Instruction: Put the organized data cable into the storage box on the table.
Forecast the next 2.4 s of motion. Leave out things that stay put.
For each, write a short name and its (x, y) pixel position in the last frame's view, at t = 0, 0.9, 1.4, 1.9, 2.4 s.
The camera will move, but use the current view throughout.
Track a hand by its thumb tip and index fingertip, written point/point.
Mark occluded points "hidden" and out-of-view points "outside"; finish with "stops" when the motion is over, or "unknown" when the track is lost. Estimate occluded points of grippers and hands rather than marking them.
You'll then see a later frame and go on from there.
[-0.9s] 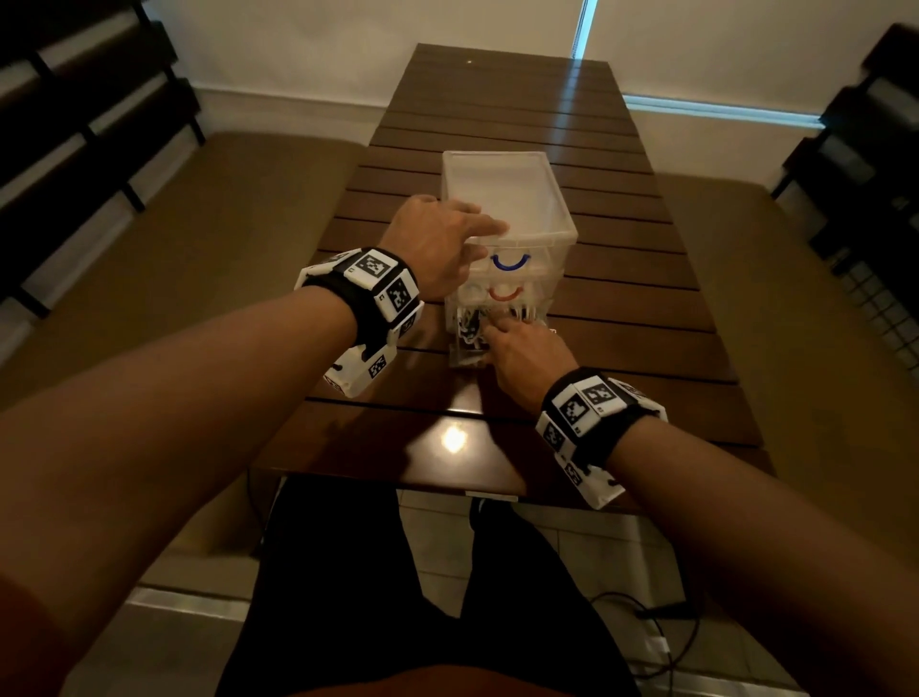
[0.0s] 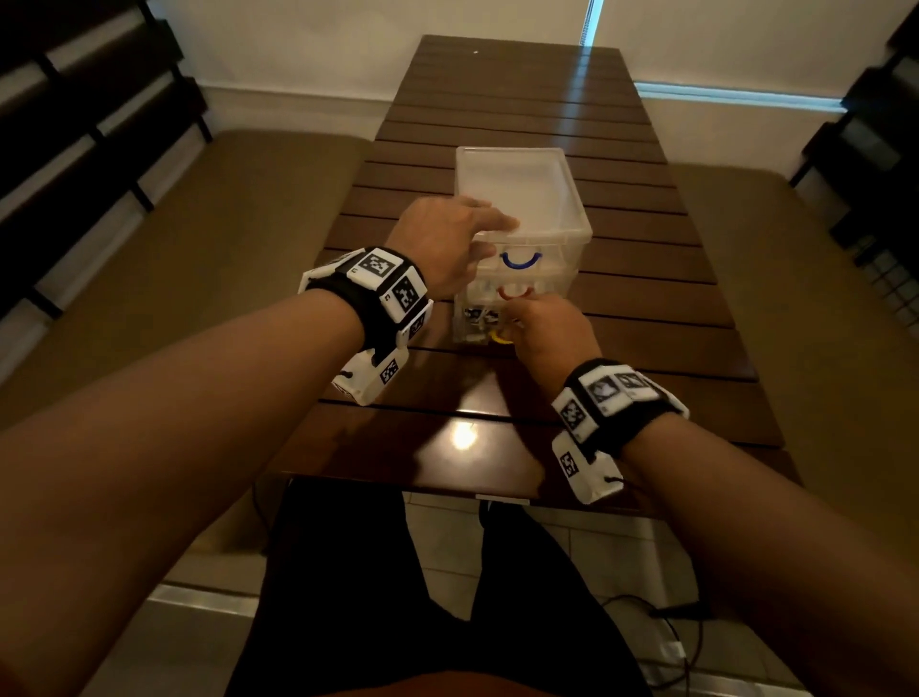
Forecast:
left hand: (494, 239)/(516, 214) (492, 331)/(471, 264) (480, 335)/(467, 269) (480, 323)/(462, 271) (482, 314)/(459, 262)
right hand: (511, 326)/(504, 314) (525, 318)/(549, 291) (534, 331)/(548, 298) stops

